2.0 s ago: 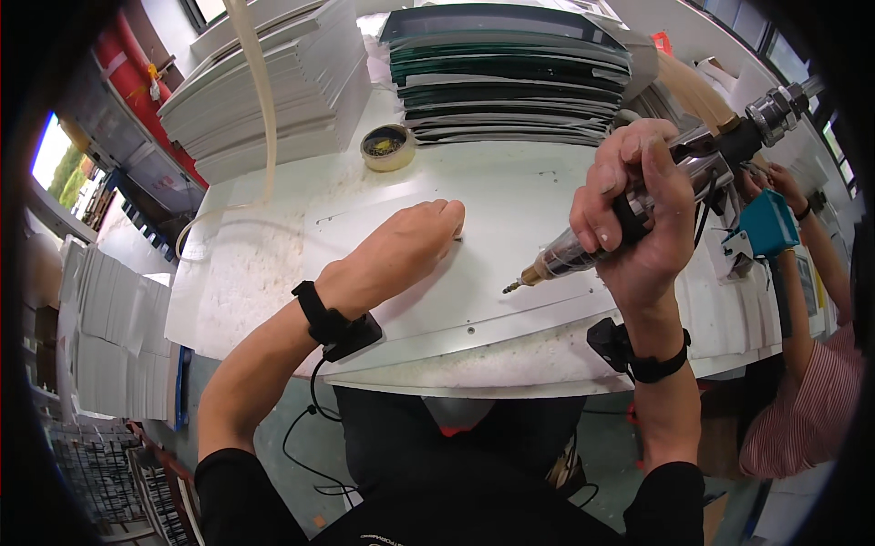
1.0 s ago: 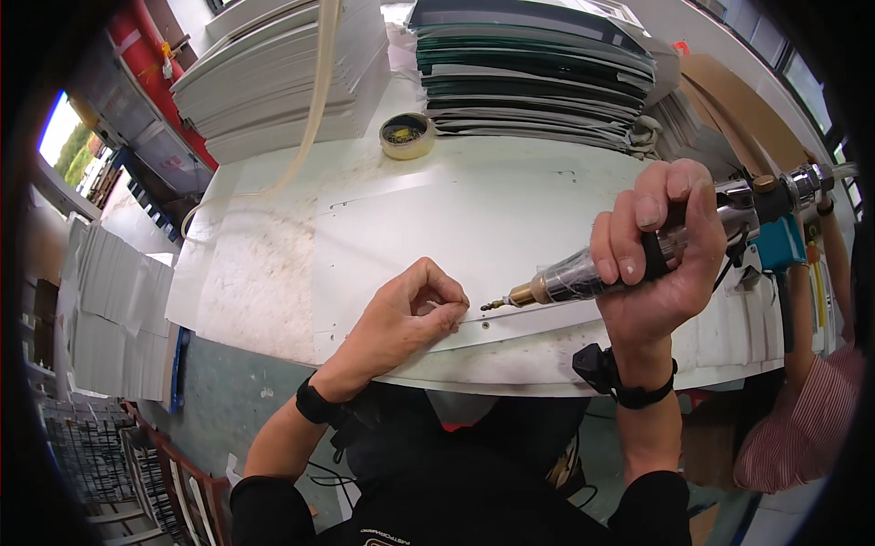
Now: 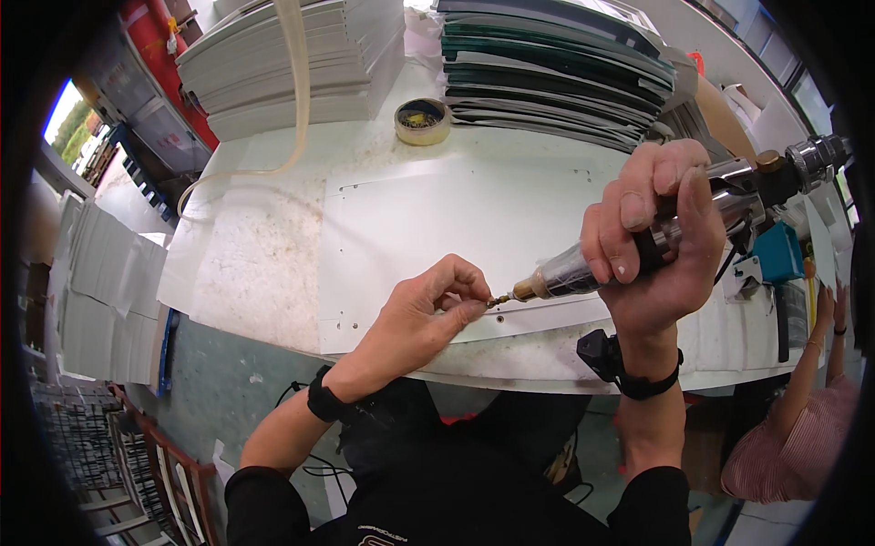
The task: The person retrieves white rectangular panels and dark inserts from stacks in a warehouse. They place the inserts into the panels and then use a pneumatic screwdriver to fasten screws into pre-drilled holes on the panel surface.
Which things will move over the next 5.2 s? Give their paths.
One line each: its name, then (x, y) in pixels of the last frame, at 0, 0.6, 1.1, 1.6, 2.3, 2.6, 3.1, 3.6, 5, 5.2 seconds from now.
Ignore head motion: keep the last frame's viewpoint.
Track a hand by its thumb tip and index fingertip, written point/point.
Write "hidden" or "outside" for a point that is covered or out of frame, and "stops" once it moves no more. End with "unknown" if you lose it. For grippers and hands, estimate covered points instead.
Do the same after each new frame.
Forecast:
silver pneumatic screwdriver: (654, 242) (600, 233) (583, 219) (557, 221) (701, 186) (722, 190) (712, 188) (639, 157) (504, 75) (503, 74)
small metal screw: hidden hidden hidden hidden hidden hidden (446, 203) (479, 245) (476, 172) (474, 174)
left hand: (483, 308)/(480, 294) (489, 319)/(495, 297) (480, 345)/(493, 310) (475, 351)/(487, 312) (418, 120)/(424, 117) (414, 123)/(419, 118) (454, 190)/(450, 190) (471, 232)/(470, 222) (460, 174)/(471, 174) (458, 184)/(467, 174)
right hand: (702, 172)/(661, 182) (578, 194)/(570, 200) (521, 201)/(543, 207) (470, 268)/(492, 243) (747, 118)/(702, 120) (759, 91)/(719, 140) (756, 112)/(710, 133) (685, 92)/(640, 95) (479, 19)/(482, 49) (479, 21)/(481, 50)

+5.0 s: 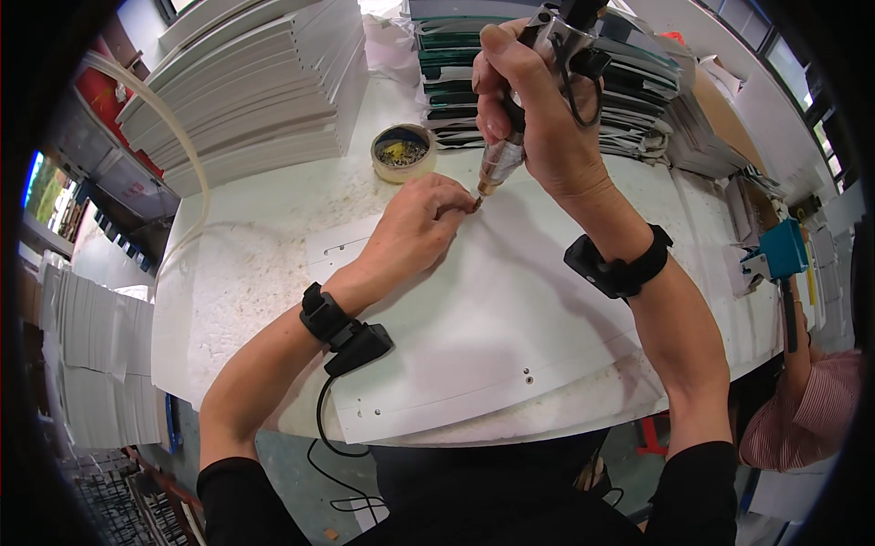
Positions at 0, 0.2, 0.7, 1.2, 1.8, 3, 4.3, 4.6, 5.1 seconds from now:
silver pneumatic screwdriver: (524, 109) (522, 108) (501, 109) (495, 113) (585, 112) (655, 243) (436, 438) (412, 447) (368, 455)
left hand: (460, 214)/(470, 209) (460, 226)/(467, 210) (436, 264)/(466, 227) (438, 262)/(471, 230) (393, 151)/(395, 146) (428, 228)/(424, 221) (358, 405)/(358, 397) stops
right hand: (488, 33)/(489, 73) (487, 35)/(487, 74) (452, 45)/(461, 78) (448, 76)/(464, 101) (582, 26)/(556, 65) (703, 141)/(651, 156) (585, 348)/(428, 404) (542, 393)/(388, 430) (414, 432)/(318, 440)

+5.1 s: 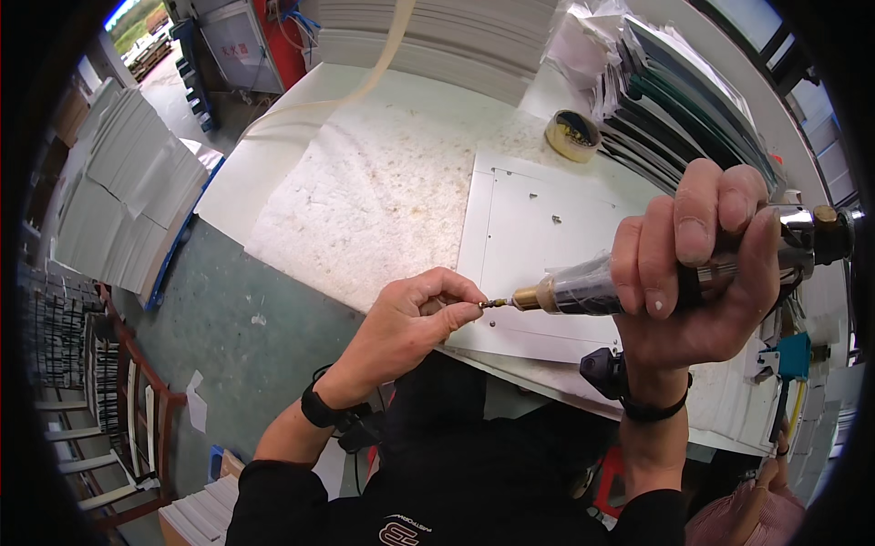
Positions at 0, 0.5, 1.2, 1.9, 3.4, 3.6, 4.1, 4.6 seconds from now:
silver pneumatic screwdriver: (684, 273) (613, 238) (574, 231) (724, 215) (714, 206) (712, 204) (602, 153) (573, 141)
small metal screw: (533, 195) hidden hidden hidden (499, 266) (497, 265) (498, 234) (495, 231)
left hand: (472, 312)/(476, 305) (467, 309)/(479, 298) (463, 304)/(475, 279) (523, 195)/(527, 182) (498, 268)/(486, 252) (498, 265)/(486, 250) (471, 240)/(485, 223) (464, 251)/(474, 231)
right hand: (779, 217)/(732, 220) (598, 176)/(581, 186) (494, 223)/(517, 219) (765, 153)/(727, 171) (781, 153)/(738, 147) (777, 149)/(734, 146) (589, 60)/(566, 87) (543, 58)/(532, 90)

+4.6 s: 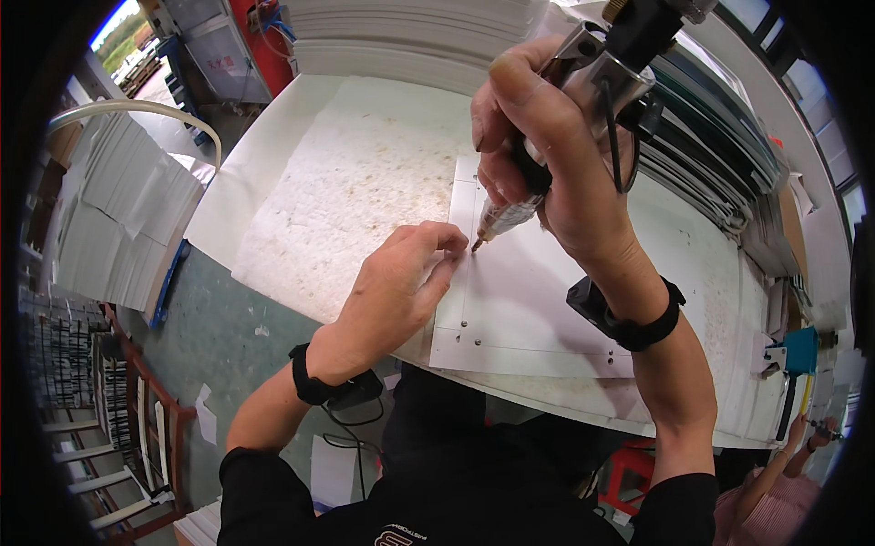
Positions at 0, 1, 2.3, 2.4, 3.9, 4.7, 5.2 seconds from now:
silver pneumatic screwdriver: (541, 157) (578, 141) (715, 195) (710, 189) (601, 104) (521, 84) (513, 89)
small metal screw: (546, 227) (546, 227) (458, 236) (457, 240) (469, 229) (480, 188) (474, 186)
left hand: (448, 267)/(457, 246) (456, 298)/(474, 280) (451, 233)/(448, 237) (450, 236)/(447, 239) (457, 233)/(457, 215) (454, 189)/(469, 173) (440, 179)/(457, 164)
right hand: (496, 64)/(494, 99) (562, 34)/(531, 75) (770, 134)/(732, 135) (762, 125)/(725, 127) (642, 3)/(582, 27) (497, 10)/(496, 46) (481, 28)/(497, 65)

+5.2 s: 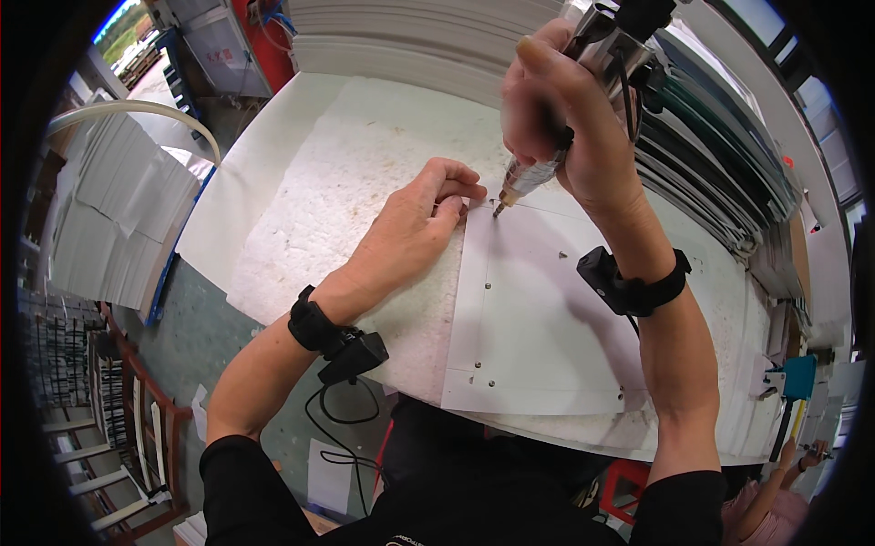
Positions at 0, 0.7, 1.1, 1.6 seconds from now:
silver pneumatic screwdriver: (561, 123) (380, 113) (356, 197) (363, 202)
left hand: (454, 200)/(472, 183) (407, 272)/(420, 255) (397, 327)/(406, 316) (553, 256)/(551, 241)
right hand: (527, 41)/(539, 86) (290, 180)/(326, 130) (332, 217)/(307, 200) (668, 185)/(667, 143)

